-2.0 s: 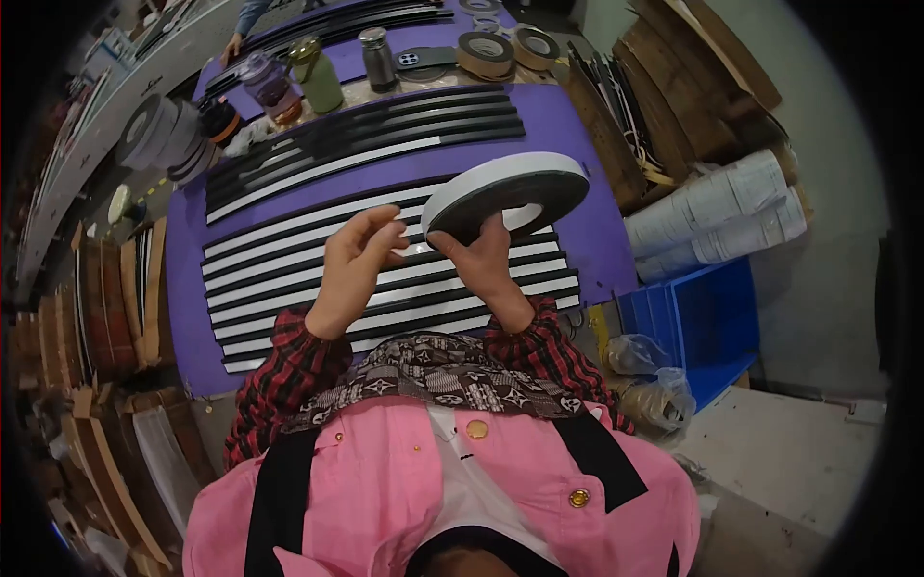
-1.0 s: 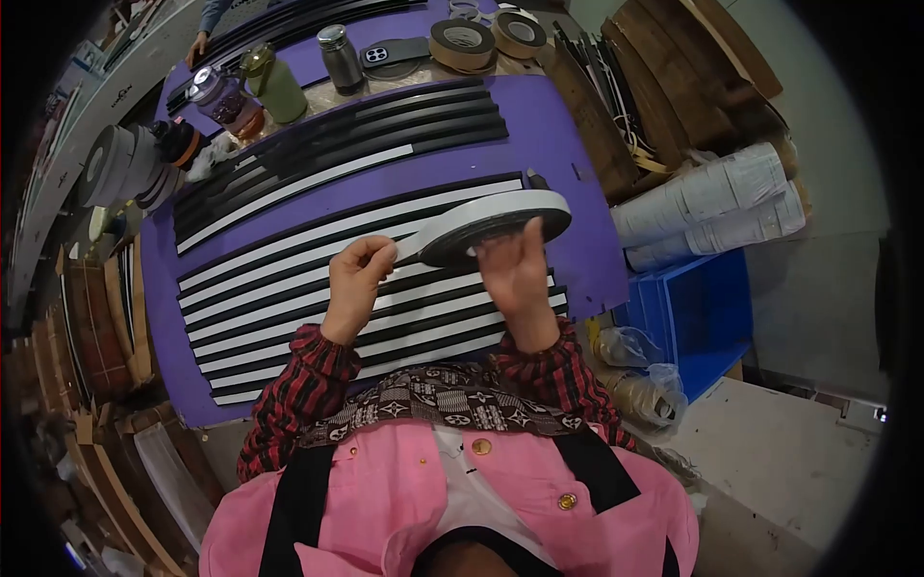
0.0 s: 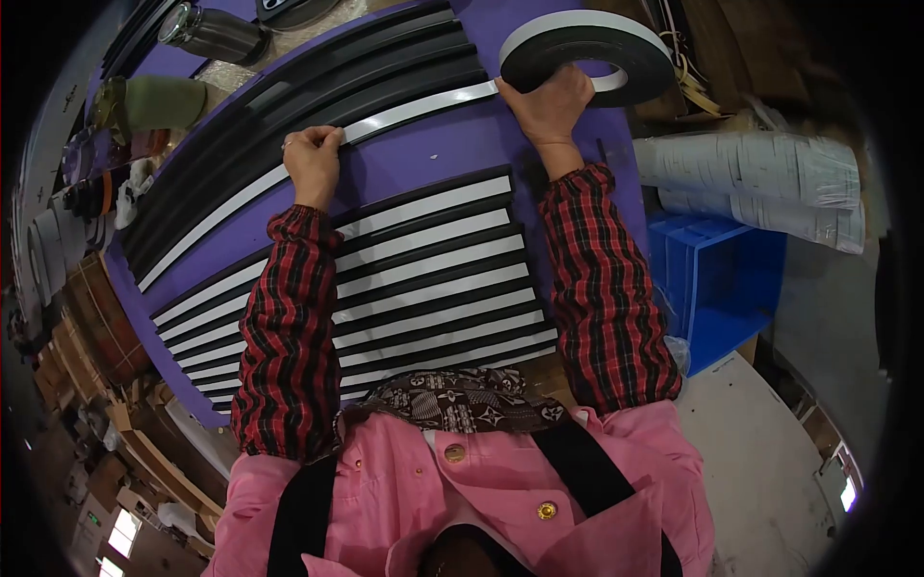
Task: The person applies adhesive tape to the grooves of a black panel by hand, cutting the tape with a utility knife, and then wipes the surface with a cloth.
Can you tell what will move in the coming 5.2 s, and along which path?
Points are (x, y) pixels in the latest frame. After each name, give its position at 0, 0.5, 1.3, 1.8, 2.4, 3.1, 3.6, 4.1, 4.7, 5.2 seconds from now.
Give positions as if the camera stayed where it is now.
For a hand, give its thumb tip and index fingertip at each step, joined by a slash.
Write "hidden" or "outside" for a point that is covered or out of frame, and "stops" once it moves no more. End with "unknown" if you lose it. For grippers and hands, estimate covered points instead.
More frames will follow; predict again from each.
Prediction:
white-backed black foam tape roll: (586, 61) (570, 50) (533, 28) (533, 28) outside (208, 194) (262, 130) (277, 92) (355, 73) (366, 82)
black utility knife: (531, 173) (531, 173) (491, 96) (527, 188) stops
long black panel strip: (277, 173) (277, 173) (277, 173) (277, 173) (280, 168) (316, 220) stops
left hand: (337, 133)/(332, 135) (331, 135)/(312, 133) (443, 114)/(464, 88) (445, 115)/(466, 89) (426, 117)/(443, 93) (179, 268)/(186, 251) (134, 279)/(138, 275) (135, 269)/(138, 267) stops
right hand: (498, 82)/(554, 56) (502, 82)/(542, 54) (486, 107)/(500, 97) (518, 155)/(538, 120) outside (191, 249)/(189, 202) (285, 133)/(325, 88) (277, 137)/(288, 116) (295, 136)/(299, 109) (298, 128)/(318, 106)

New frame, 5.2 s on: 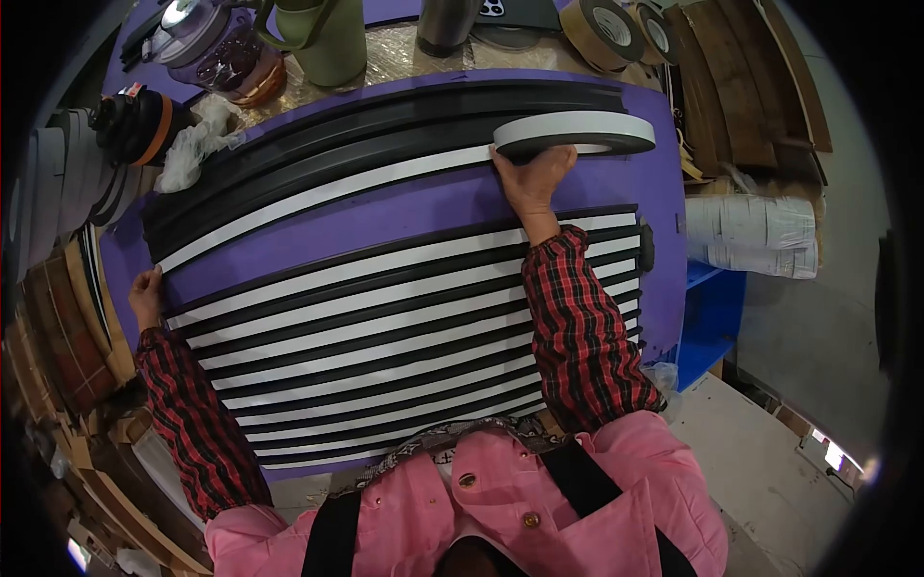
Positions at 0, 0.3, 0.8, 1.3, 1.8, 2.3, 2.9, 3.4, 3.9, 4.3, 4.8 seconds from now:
white-backed black foam tape roll: (573, 137) (560, 133) (576, 132) (686, 156) (685, 145) (667, 132) (667, 132) (660, 129) (719, 166) (610, 146) (674, 181)
black utility knife: (647, 247) (647, 247) (647, 247) (647, 247) (647, 247) (675, 227) (636, 185) (642, 204) (646, 223) stops
long black panel strip: (380, 173) (380, 173) (380, 173) (380, 173) (380, 173) (380, 173) (380, 173) (380, 173) (396, 169) (458, 207) (458, 207)
left hand: (157, 266)/(156, 275) (155, 265)/(154, 273) (485, 173)/(494, 155) (473, 180)/(498, 149) (474, 177)/(497, 148) (570, 158)/(588, 144) (572, 154)/(589, 144) (572, 156)/(591, 145) (534, 129)/(543, 115) (439, 178)/(438, 168) (176, 266)/(179, 266)
right hand: (496, 150)/(539, 141) (493, 155)/(531, 137) (575, 136)/(572, 122) (643, 144)/(673, 148) (659, 162)/(693, 155) (668, 230)/(676, 214) (632, 191)/(640, 187) (626, 122)/(648, 124) (740, 177)/(728, 150) (563, 164)/(589, 123) (669, 148)/(656, 132)

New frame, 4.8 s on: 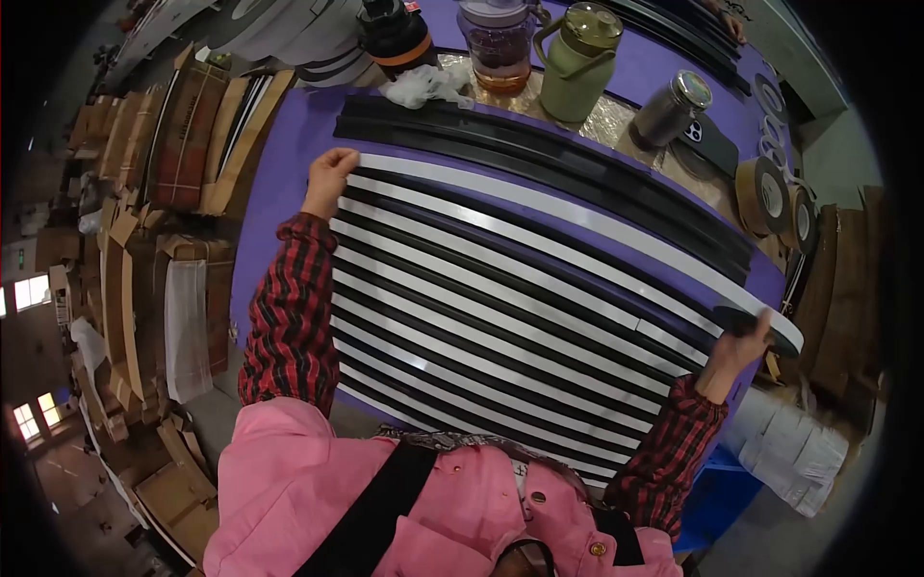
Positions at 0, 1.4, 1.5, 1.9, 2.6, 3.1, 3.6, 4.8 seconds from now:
white-backed black foam tape roll: (759, 329) (731, 250) (734, 255) (789, 317) (775, 286) (775, 286) (775, 286) (828, 325)
black utility knife: (717, 375) (717, 375) (717, 375) (717, 375) (717, 375) (712, 383) (746, 295) (739, 338)
long black panel strip: (556, 173) (556, 173) (556, 173) (556, 173) (556, 173) (556, 173) (556, 173) (598, 202)
left hand: (358, 153)/(360, 155) (568, 178)/(573, 168) (654, 234)/(667, 226) (653, 241)/(681, 237) (663, 239)/(683, 234) (695, 257)/(714, 256) stops
right hand: (767, 313)/(764, 298) (683, 227)/(717, 232) (716, 227)/(723, 224) (766, 284)/(788, 304) (734, 353)/(750, 351) (704, 390)/(724, 377) (735, 296)/(744, 294) (823, 304)/(825, 315)

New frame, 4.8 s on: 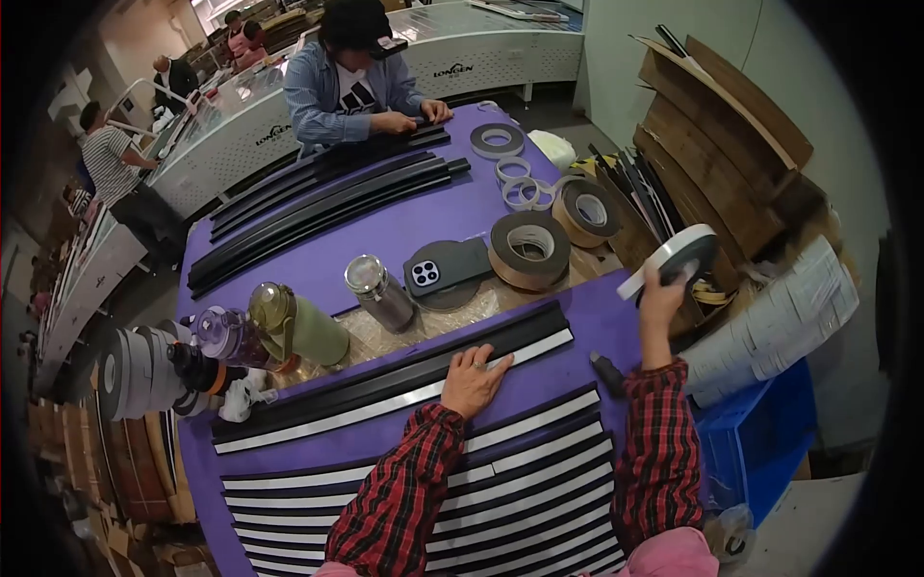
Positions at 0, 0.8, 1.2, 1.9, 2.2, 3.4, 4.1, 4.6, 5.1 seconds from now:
white-backed black foam tape roll: (676, 261) (428, 420) (489, 381) (478, 319) (494, 315) (614, 281) (605, 278) stops
black utility knife: (608, 375) (608, 375) (608, 375) (608, 375) (608, 375) hidden (596, 341) (582, 339) (459, 315)
long black panel strip: (400, 398) (376, 428) stops
left hand: (499, 374)/(512, 358) (375, 453)/(382, 445) (216, 445)/(217, 441) (212, 424)/(214, 424) (210, 422)/(208, 423) (445, 377)/(459, 350) (482, 363)/(488, 339) (480, 363)/(492, 346) (481, 363)/(492, 346)
right hand: (645, 262)/(662, 260) (389, 448)/(411, 413) (518, 350)/(542, 330) (451, 352)/(476, 332) (454, 353)/(473, 332) (565, 304)/(593, 290) (589, 342)/(593, 334) (577, 349)/(586, 344) (556, 294)/(591, 275)

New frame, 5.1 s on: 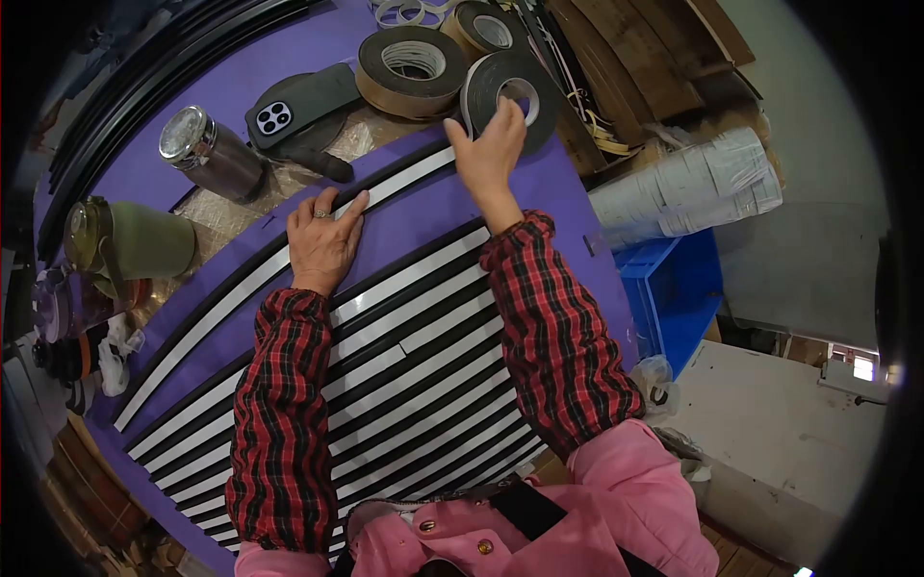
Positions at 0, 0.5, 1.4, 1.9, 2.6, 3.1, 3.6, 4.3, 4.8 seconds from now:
white-backed black foam tape roll: (510, 101) (520, 118) (521, 132) stops
crumpled white cloth: (117, 353) (117, 353) (112, 346) (471, 491) (636, 374) (331, 507) (604, 320) (510, 343) (480, 292)
long black panel strip: (270, 264) (271, 266) (243, 333) stops
left hand: (355, 220)/(366, 195) (360, 226)/(365, 202) (125, 398)/(118, 385) (380, 526)/(372, 514) (351, 518)/(332, 506) (308, 503)/(286, 492) (309, 506)/(287, 493) (278, 479)/(252, 463) (242, 458)/(220, 442)
right hand: (448, 121)/(496, 97) (496, 157)/(516, 124) (345, 439)/(324, 399) (467, 497)/(479, 482) (628, 376)/(625, 362) (355, 512)/(333, 517) (586, 321)/(588, 305) (518, 350)/(513, 336) (480, 309)/(492, 286)

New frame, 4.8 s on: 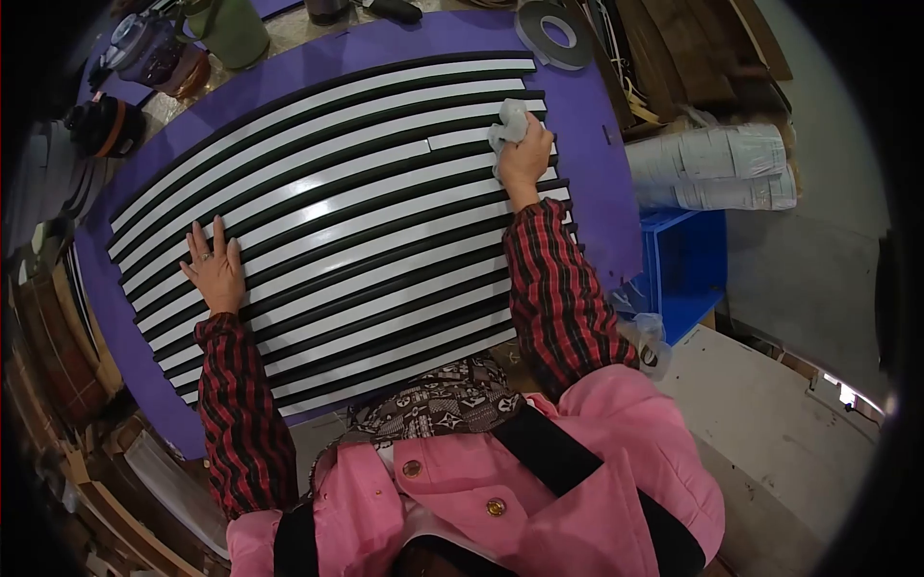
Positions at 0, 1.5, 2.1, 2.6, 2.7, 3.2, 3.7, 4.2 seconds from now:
crumpled white cloth: (508, 127) (474, 32) (162, 165) (284, 93) (290, 98) (89, 226) (180, 179) (320, 115)
left hand: (230, 241)/(214, 217) (171, 171)/(161, 153) (178, 183)/(172, 165) (279, 112)/(289, 78) (307, 92)/(320, 64) (99, 227)/(92, 207) (173, 186)/(178, 159) (300, 125)/(303, 93)
right hand: (507, 133)/(521, 113) (457, 42)/(462, 26) (181, 167)/(179, 143) (356, 66)/(371, 40) (361, 70)/(371, 46) (362, 68)/(370, 46) (361, 66)/(369, 45) (388, 66)/(404, 42)

